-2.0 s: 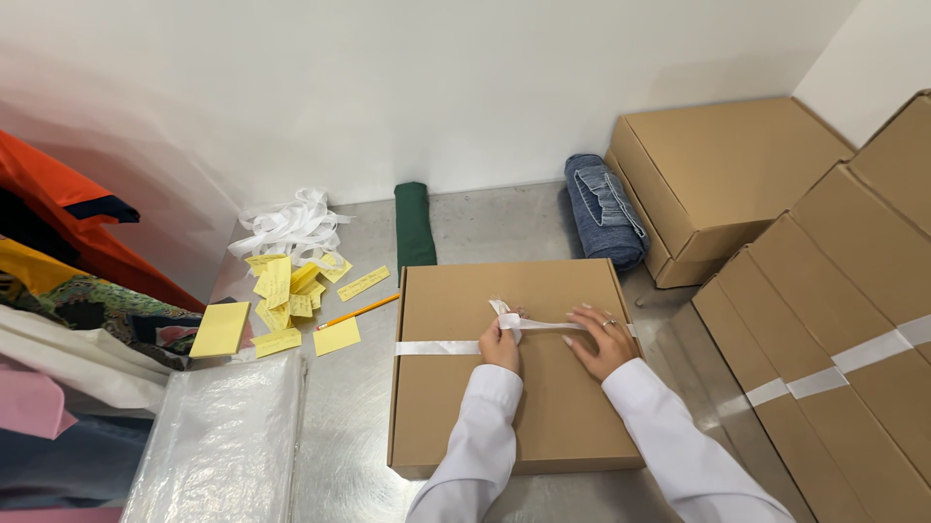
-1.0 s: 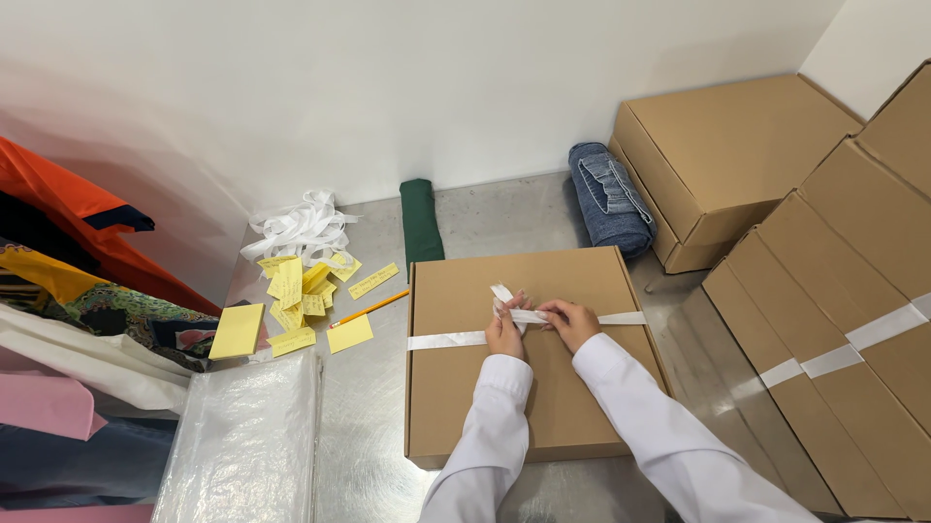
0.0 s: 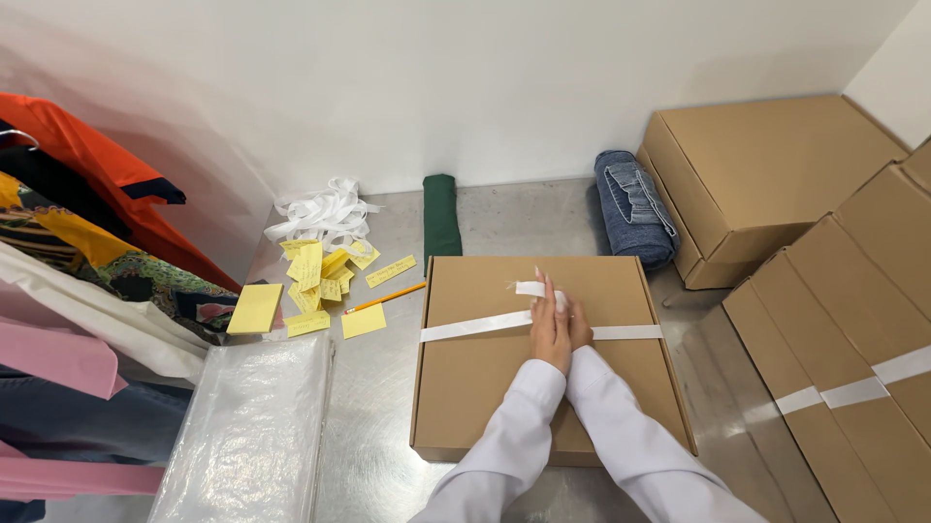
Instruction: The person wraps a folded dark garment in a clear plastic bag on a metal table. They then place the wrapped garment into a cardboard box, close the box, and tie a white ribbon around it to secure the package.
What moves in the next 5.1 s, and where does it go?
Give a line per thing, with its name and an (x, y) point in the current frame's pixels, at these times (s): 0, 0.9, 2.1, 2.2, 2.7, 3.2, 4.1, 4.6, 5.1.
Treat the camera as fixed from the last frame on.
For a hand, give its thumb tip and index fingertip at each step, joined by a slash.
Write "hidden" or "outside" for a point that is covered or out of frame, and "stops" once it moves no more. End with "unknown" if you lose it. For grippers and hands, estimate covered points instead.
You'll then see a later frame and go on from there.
left hand: (560, 307)/(548, 277) (585, 309)/(561, 286) (557, 306)/(550, 294) (560, 308)/(551, 294) (544, 304)/(544, 301) (537, 301)/(542, 302) (544, 318)/(559, 302) (542, 299)/(548, 290) (555, 309)/(547, 287)
right hand: (569, 299)/(565, 289) (679, 350)/(664, 330) (566, 290)/(559, 269) (563, 293)/(558, 269) (563, 291)/(557, 267) (566, 292)/(550, 279) (572, 284)/(560, 298) stops

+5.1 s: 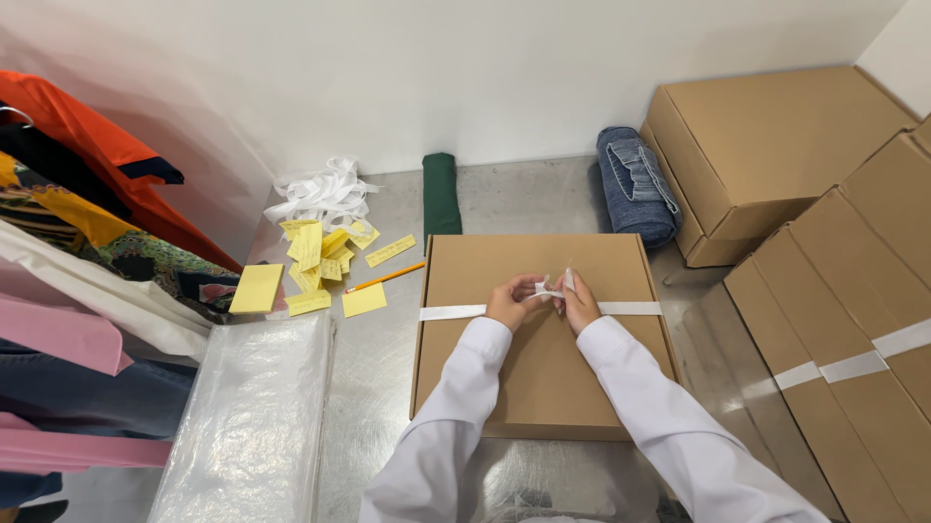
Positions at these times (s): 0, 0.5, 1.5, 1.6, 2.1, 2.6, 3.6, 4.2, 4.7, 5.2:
left hand: (551, 298)/(542, 276) (543, 282)/(543, 274) (541, 310)/(538, 305) (541, 307)/(538, 303) (543, 310)/(541, 302) (536, 283)/(541, 283) (539, 283)/(542, 267) (530, 275)/(532, 264) (546, 276)/(544, 262) (538, 292)/(530, 276)
right hand: (564, 277)/(554, 287) (569, 286)/(569, 276) (556, 283)/(551, 292) (553, 296)/(567, 274) (541, 304)/(548, 295) (560, 276)/(563, 278) (545, 302)/(550, 297) (549, 286)/(556, 284) (553, 297)/(556, 293) (552, 295)/(558, 293)

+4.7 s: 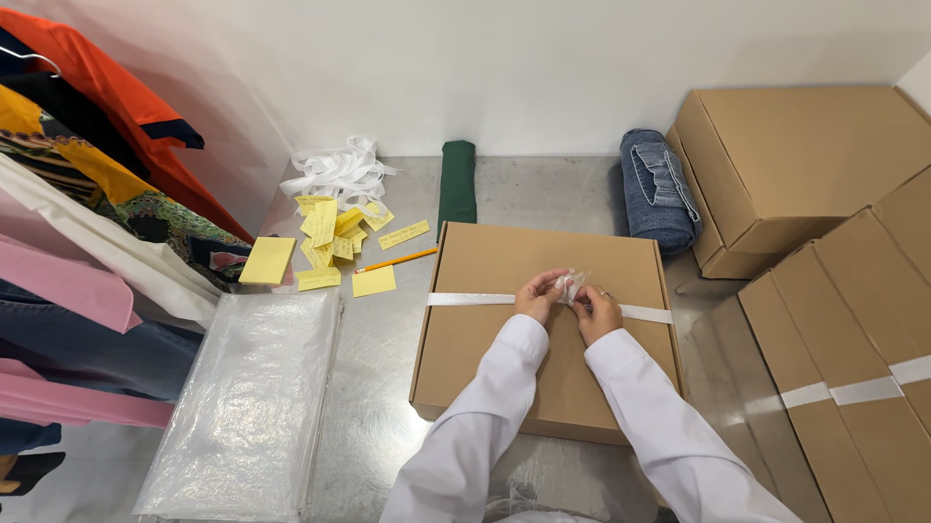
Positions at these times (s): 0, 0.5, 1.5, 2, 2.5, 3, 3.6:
left hand: (568, 280)/(567, 265) (556, 295)/(549, 278) (557, 286)/(556, 286) (555, 286)/(555, 284) (555, 298)/(556, 295) (556, 297)/(558, 294) (564, 294)/(562, 296)

